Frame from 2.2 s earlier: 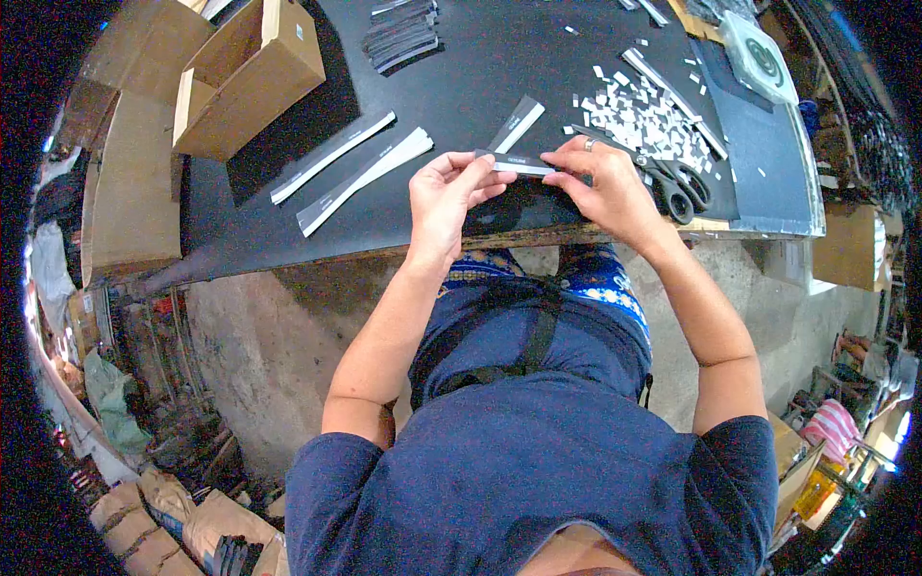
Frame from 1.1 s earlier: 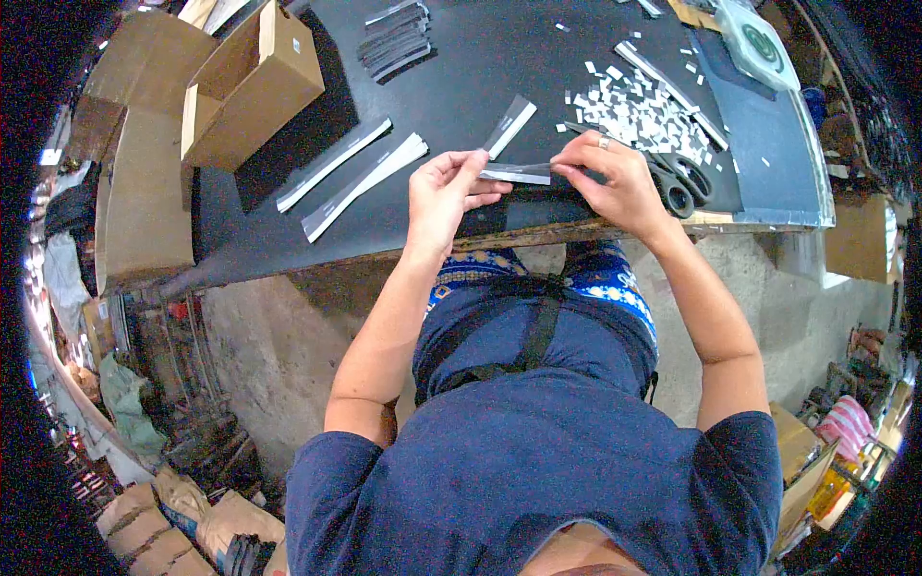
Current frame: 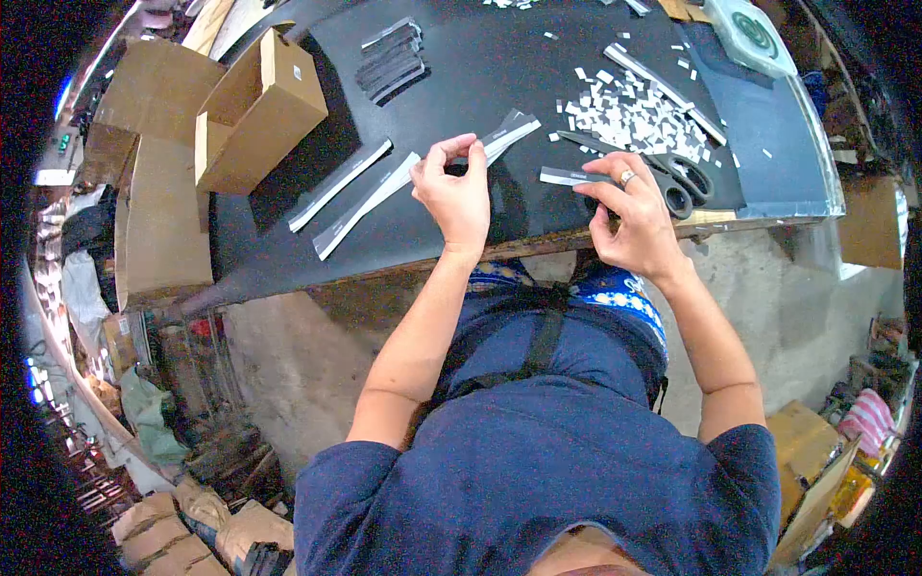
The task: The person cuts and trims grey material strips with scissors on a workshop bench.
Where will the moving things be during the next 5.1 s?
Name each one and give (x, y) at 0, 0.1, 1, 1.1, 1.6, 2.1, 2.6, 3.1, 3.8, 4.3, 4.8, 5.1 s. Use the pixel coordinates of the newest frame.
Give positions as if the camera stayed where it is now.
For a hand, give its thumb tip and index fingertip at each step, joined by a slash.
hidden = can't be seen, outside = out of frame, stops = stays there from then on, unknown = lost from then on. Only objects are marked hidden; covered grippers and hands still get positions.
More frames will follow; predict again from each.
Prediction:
short grey strip with white edge: (572, 177) (572, 177) (569, 178) (569, 179) (563, 177) (552, 175) (547, 175) (557, 176) (570, 179) stops
bunch of short grey strips: (510, 134) (510, 135) (480, 98) (449, 72) (431, 82) (414, 79) (406, 84) stops
short grey strip with white edge: (503, 131) (503, 131) (479, 97) (448, 72) (430, 81) (412, 79) hidden hidden hidden hidden hidden hidden
long grey strip with white edge: (367, 203) (367, 203) (367, 203) (367, 203) (367, 203) (367, 203) (367, 203) (363, 211) (366, 198) (371, 197) (370, 245) (403, 223)
left hand: (479, 146)/(470, 139) (483, 154)/(470, 147) (476, 106)/(465, 92) (441, 86)/(430, 77) (422, 88)/(418, 81) (407, 86)/(397, 83) (396, 172)/(382, 160) (397, 190)/(382, 176) (396, 185)/(381, 177) (394, 187)/(384, 177) (449, 203)/(449, 192) (402, 186)/(387, 161)
right hand: (608, 208)/(589, 188) (606, 209)/(590, 189) (588, 215)/(576, 200) (592, 215)/(580, 201) (581, 212)/(567, 199) (566, 213)/(552, 202) (561, 210)/(544, 199) (537, 213)/(519, 201) (529, 217)/(512, 205) (528, 218)/(510, 206) (477, 199)/(465, 182) (476, 197)/(469, 191)

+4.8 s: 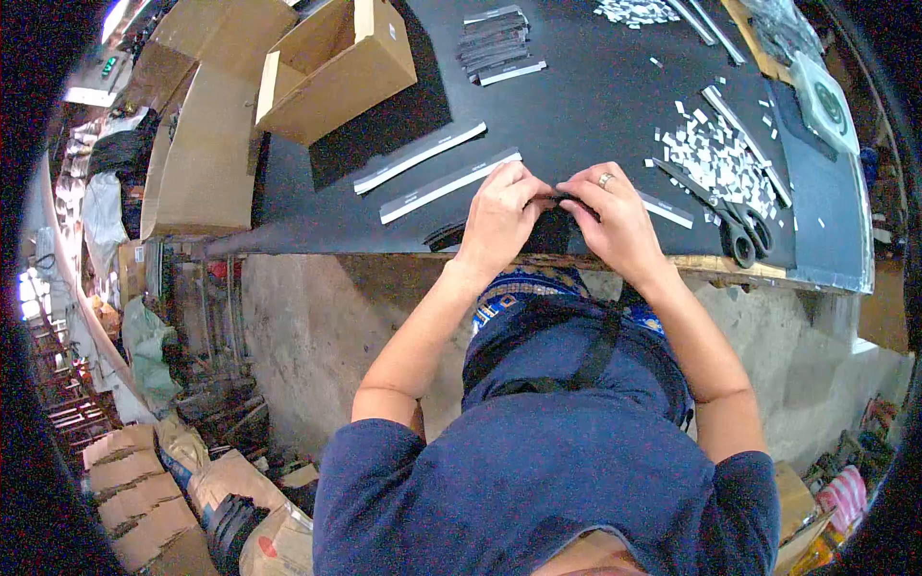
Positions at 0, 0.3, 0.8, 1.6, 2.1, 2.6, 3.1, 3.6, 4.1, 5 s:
long grey strip with white edge: (461, 228) (502, 213) (501, 213) (501, 218) (512, 206) (527, 192) stops
bunch of long grey strips: (448, 186) (448, 186) (464, 175) (466, 175) (467, 176) (479, 171) (480, 167) (476, 177) (476, 178) (463, 174)
left hand: (540, 203)/(544, 192) (495, 173)/(484, 144) (488, 173)/(481, 157) (490, 175)/(480, 158) (488, 176)/(482, 157) (500, 138)/(508, 147) (515, 153)/(514, 143) (514, 159)/(512, 141) (512, 160)/(512, 144) (482, 162)/(484, 162)
right hand: (573, 206)/(567, 187) (572, 203)/(567, 196) (573, 208)/(568, 198) (574, 207)/(567, 198) (579, 189)/(570, 180) (562, 157)/(560, 131) (536, 171)/(547, 127) (535, 181)/(541, 132) (539, 183)/(537, 133) (571, 158)/(575, 151)

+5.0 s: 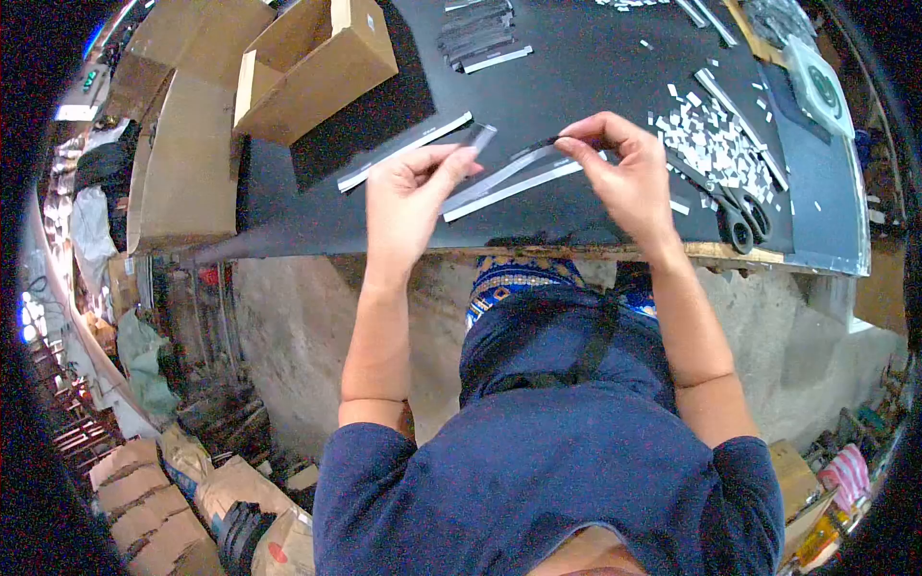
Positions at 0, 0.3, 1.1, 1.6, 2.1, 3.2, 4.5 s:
bunch of long grey strips: (449, 170) (393, 163) (471, 185) (476, 183) (474, 194) (470, 181) (440, 165)
left hand: (469, 154)/(471, 153) (414, 148)/(415, 143) (507, 169)/(510, 167) (514, 169)/(518, 165) (506, 189)/(515, 185) (509, 194)/(515, 157) (485, 149)/(483, 138)
right hand: (563, 146)/(567, 138) (583, 153)/(582, 144) (537, 182)/(529, 146) (543, 179)/(533, 144) (556, 167)/(544, 172) (541, 157)/(540, 162) (580, 149)/(578, 141)

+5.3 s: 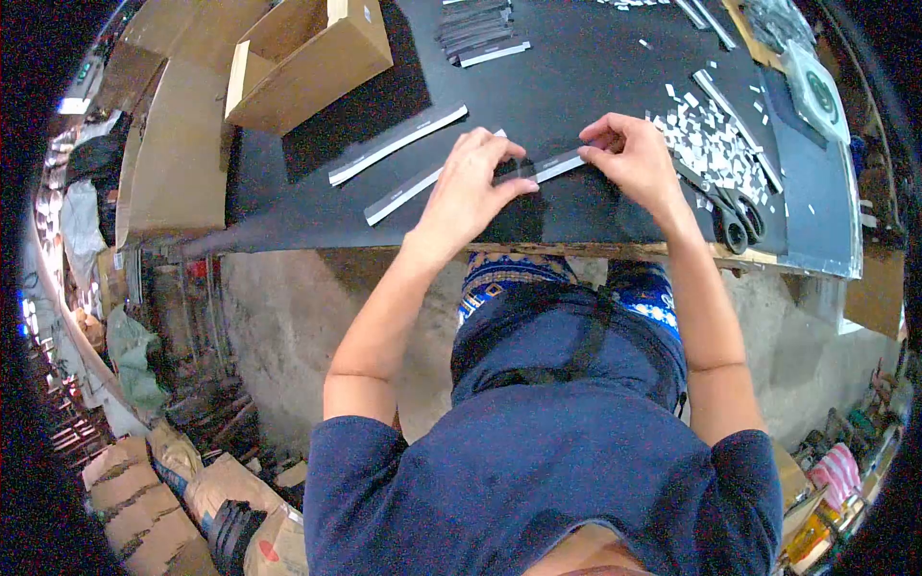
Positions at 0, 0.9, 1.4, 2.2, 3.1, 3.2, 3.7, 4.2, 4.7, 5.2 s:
long grey strip with white edge: (530, 174) (538, 173) (537, 175) (534, 175) (480, 178) stops
left hand: (528, 186)/(519, 154) (523, 183)/(527, 163) (530, 182)/(530, 170) (528, 182)/(531, 173) (481, 180)/(478, 173) (481, 182)/(479, 174) unknown
right hand: (584, 151)/(586, 139) (584, 166)/(579, 112) (595, 182)/(584, 98) (589, 174)/(575, 117) (510, 134)/(501, 113) (506, 134)/(499, 113) (504, 137)/(499, 116) (502, 144)/(502, 122) (497, 138)/(493, 124) (506, 136)/(502, 121)

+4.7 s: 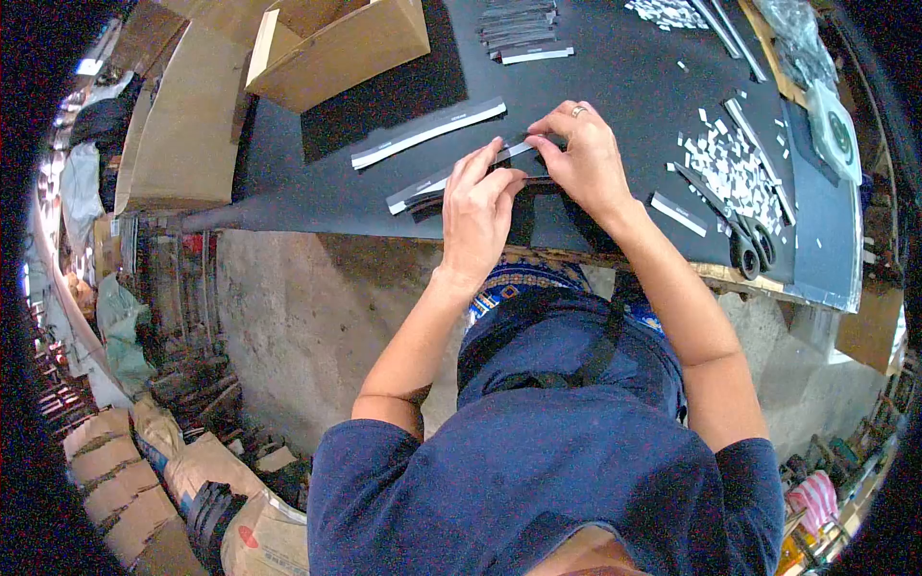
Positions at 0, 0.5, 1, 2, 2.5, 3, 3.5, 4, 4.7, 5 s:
long grey strip with white edge: (519, 181) (522, 182) (519, 181) (513, 183) (512, 183) (511, 181) (513, 182) (566, 176) (580, 174) (575, 181)
left hand: (517, 184)/(517, 175) (517, 185)/(519, 177) (516, 184)/(517, 176) (515, 184)/(516, 174) (516, 183)/(516, 174) (516, 184)/(516, 174) (515, 184)/(516, 175) (566, 183)/(569, 177) (571, 182)/(574, 175) (579, 184)/(586, 165)
right hand: (537, 141)/(534, 127) (546, 141)/(544, 124) (547, 146)/(549, 124) (541, 140)/(539, 120) (544, 144)/(541, 125) (541, 140)/(540, 119) (547, 141)/(552, 130) (623, 175)/(622, 167) (628, 195)/(625, 169) (622, 190)/(626, 184)

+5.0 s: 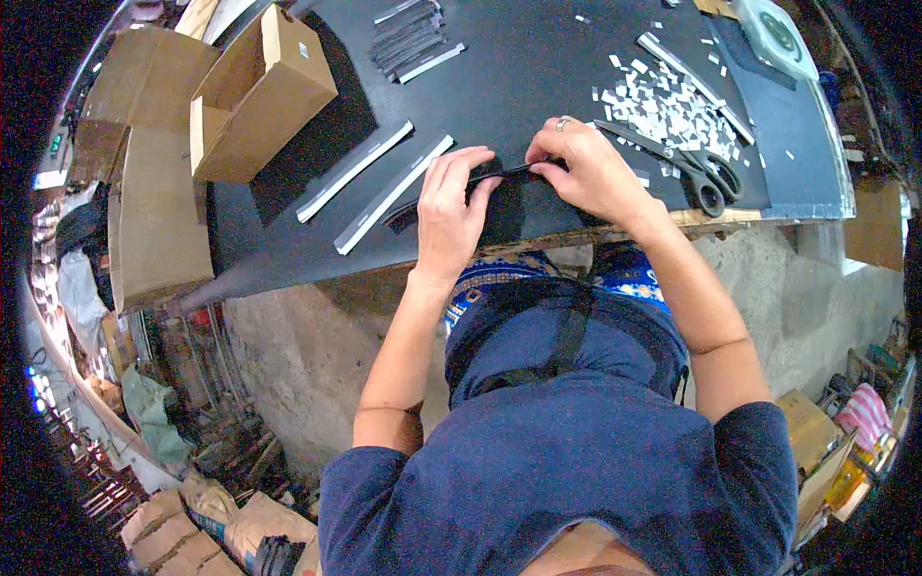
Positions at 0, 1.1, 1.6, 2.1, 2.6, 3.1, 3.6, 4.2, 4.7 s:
short grey strip with white edge: (614, 172) (614, 172) (614, 172) (614, 172) (614, 172) (609, 171) (551, 180) (517, 166) (515, 162)
right hand: (540, 168)/(541, 160) (549, 189)/(545, 100) (540, 170)/(526, 134) (545, 158)/(537, 154) (608, 156)/(601, 133) (633, 179)/(640, 169) (579, 172)/(577, 165) (539, 159)/(541, 151) (537, 159)/(541, 153)

